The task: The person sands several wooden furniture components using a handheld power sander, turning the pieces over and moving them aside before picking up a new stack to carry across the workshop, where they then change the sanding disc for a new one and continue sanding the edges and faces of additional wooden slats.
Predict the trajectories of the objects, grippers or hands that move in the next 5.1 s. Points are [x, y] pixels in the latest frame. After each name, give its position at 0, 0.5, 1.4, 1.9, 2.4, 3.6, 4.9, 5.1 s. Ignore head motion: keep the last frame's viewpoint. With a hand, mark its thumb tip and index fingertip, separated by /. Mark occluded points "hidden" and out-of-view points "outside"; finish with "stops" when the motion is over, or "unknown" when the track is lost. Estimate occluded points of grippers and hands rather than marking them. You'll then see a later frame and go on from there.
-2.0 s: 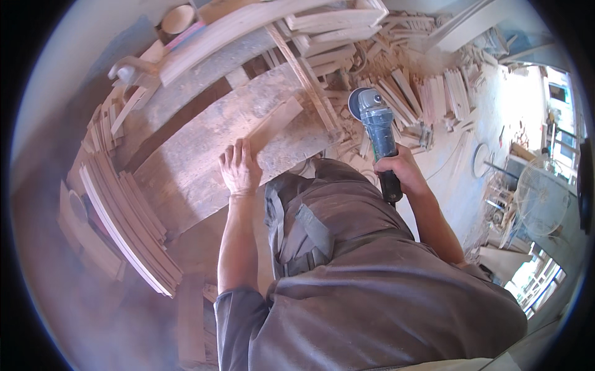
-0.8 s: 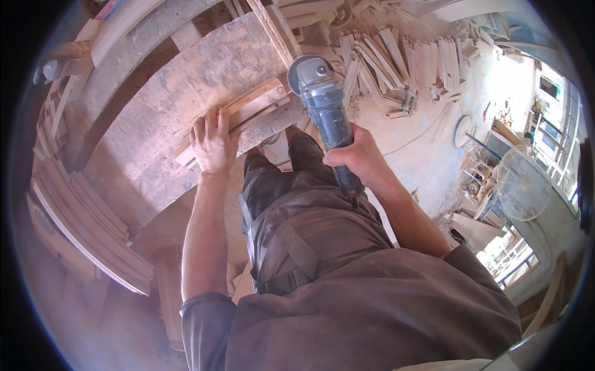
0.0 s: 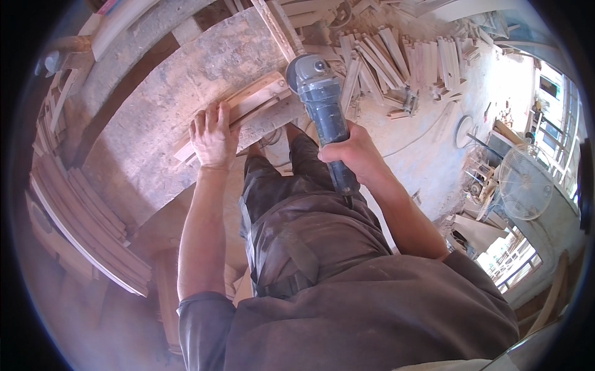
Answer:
blue-grey handheld disc sander: [326, 116] [362, 121] [309, 97] [321, 100] [320, 100] [265, 21] [277, 21] [279, 24]
bunch of short wooden rails: [234, 113] [211, 118] [217, 103] [214, 104] [207, 112] stops
left hand: [235, 127]/[226, 103] [214, 107]/[213, 113] [210, 82]/[220, 99] [211, 81]/[222, 93] [296, 92]/[309, 106] [276, 246]/[272, 246] [260, 281]/[256, 280] [261, 280]/[256, 280]
right hand: [324, 153]/[327, 137] [350, 153]/[351, 139] [311, 138]/[313, 120] [316, 138]/[316, 121] [326, 134]/[311, 119] [291, 46]/[283, 18] [309, 43]/[296, 14] [312, 47]/[301, 31]

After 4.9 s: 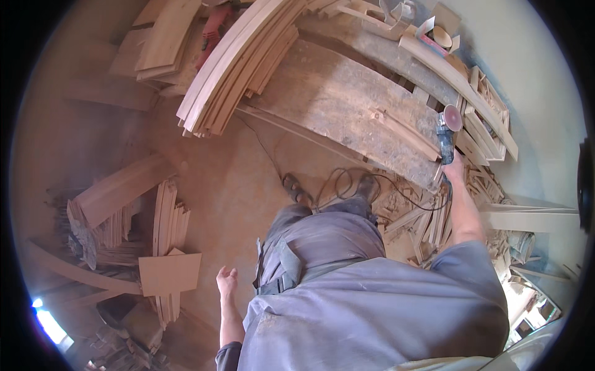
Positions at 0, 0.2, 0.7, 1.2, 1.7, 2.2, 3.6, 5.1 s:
bunch of short wooden rails: [405, 134] [405, 134] [405, 134] [400, 131] [314, 98] [277, 65] [289, 67] [221, 151]
stack of long smooth wooden slats: [234, 63] [234, 63] [234, 63] [234, 63] [234, 63] [234, 63] [269, 61] [254, 145]
left hand: [237, 267]/[227, 264] [237, 267]/[227, 264] [285, 263]/[279, 257] [263, 250]/[252, 246] [175, 175]/[168, 168] [176, 138]/[170, 130] [236, 50]/[253, 65] [228, 139]/[241, 155]
right hand: [444, 163]/[452, 145] [444, 165]/[445, 154] [432, 163]/[442, 151] [399, 144]/[401, 124] [315, 94]/[320, 94] [276, 76]/[277, 72] [307, 61]/[296, 68] unknown

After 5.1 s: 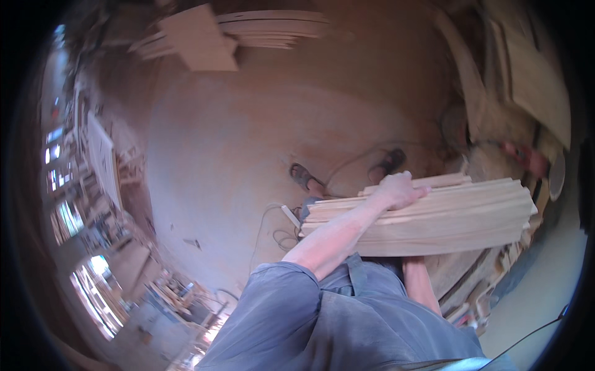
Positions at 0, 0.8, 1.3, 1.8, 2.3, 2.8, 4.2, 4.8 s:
bunch of short wooden rails: [418, 184] [155, 206] [138, 211] [137, 219] [153, 208] [165, 190] [162, 184] [162, 184]
stack of long smooth wooden slats: [418, 220] [181, 199] [153, 196] [143, 203] [153, 196] [168, 183] stops
left hand: [429, 190]/[404, 185] [166, 189]/[184, 187] [148, 202]/[162, 203] [136, 219]/[148, 217] [153, 208]/[162, 209] [166, 186]/[175, 187] [181, 235]/[188, 236] [170, 235]/[173, 235]

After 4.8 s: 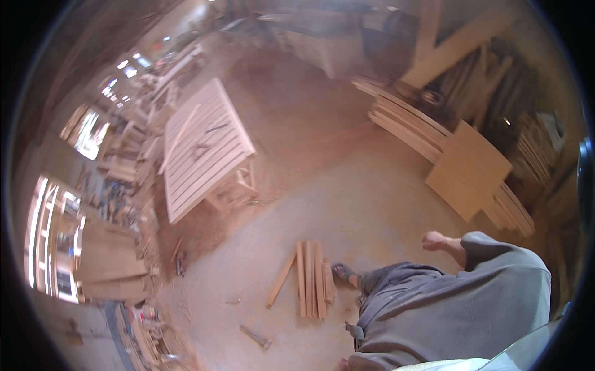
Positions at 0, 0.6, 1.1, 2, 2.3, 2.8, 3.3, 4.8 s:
left hand: [333, 350]/[334, 350] [309, 275]/[304, 276] [313, 208]/[310, 210] [287, 153]/[285, 162] [296, 156]/[298, 165] [259, 130]/[257, 137] [254, 68]/[252, 71] [259, 38]/[260, 36]
right hand: [424, 246]/[424, 246] [420, 221]/[420, 219] [414, 206]/[414, 207] [345, 103]/[345, 104] [332, 78]/[332, 79] [301, 65]/[302, 66] [307, 47]/[311, 48] [280, 31]/[286, 25]

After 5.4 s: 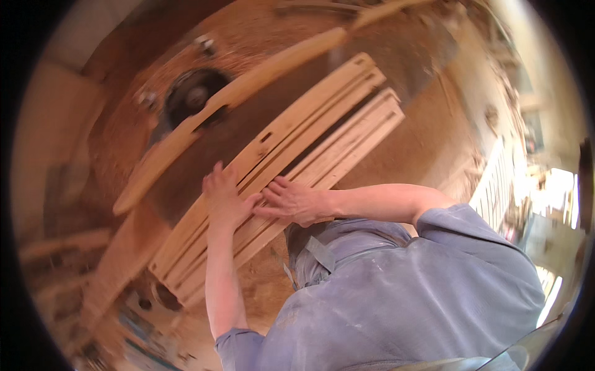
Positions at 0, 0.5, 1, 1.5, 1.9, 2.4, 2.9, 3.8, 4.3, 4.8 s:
bundle of long grooved wooden rails: [296, 193] [355, 226] [415, 243] [428, 226] [448, 205] [467, 156] [474, 134] [500, 96] [498, 83] [501, 55]
bundle of long grooved wooden rails: [260, 160] [266, 150] [310, 197] [394, 119] [459, 86] [470, 66] [472, 54] [477, 46] [482, 37] [487, 28]
left hand: [256, 197]/[234, 166] [243, 203]/[234, 163] [307, 238]/[271, 187] [396, 161]/[370, 132] [458, 102]/[444, 79] [469, 79]/[456, 57] [472, 62]/[459, 48] [477, 49]/[466, 42] [480, 36]/[473, 31] [486, 27]/[481, 26]
right hand: [294, 215]/[259, 208] [364, 234]/[345, 217] [424, 259]/[431, 234] [433, 232]/[438, 226] [456, 204]/[460, 206] [477, 151]/[475, 157] [486, 130]/[484, 135] [507, 89]/[508, 93] [503, 71]/[504, 74] [508, 50]/[509, 50]

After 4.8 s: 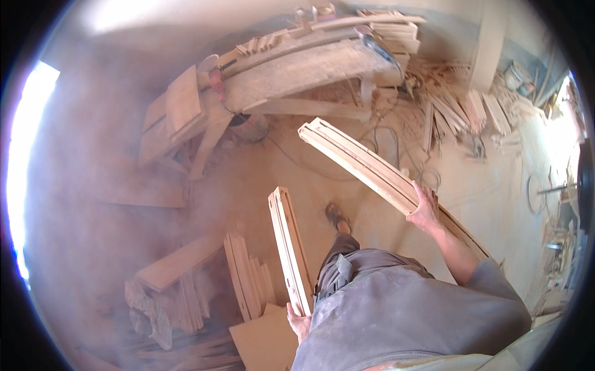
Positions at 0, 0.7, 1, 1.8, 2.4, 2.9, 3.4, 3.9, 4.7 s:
blue-grey handheld disc sander: [379, 49] [379, 49] [379, 49] [379, 49] [379, 49] [379, 49] [376, 51] [421, 53] [343, 50]
bundle of long grooved wooden rails: [409, 197] [331, 108] [323, 97] [322, 101] [322, 101] [318, 102] [319, 106] [327, 74] [324, 61]
bundle of long grooved wooden rails: [298, 283] [231, 137] [218, 118] [190, 103] stops
left hand: [292, 306]/[291, 300] [255, 172]/[232, 184] [236, 142]/[218, 155] [197, 119]/[187, 117] [235, 127]/[226, 118] [303, 93]/[311, 76] [309, 89]/[321, 80] [316, 69]/[322, 59] [353, 61]/[350, 62]
right hand: [411, 217]/[416, 182] [319, 96]/[311, 76] [313, 85]/[305, 69] [317, 140]/[322, 134] [338, 171]/[346, 166] [382, 115]/[392, 112] [384, 70]/[387, 61] [423, 72]/[428, 73] [352, 55]/[355, 56]

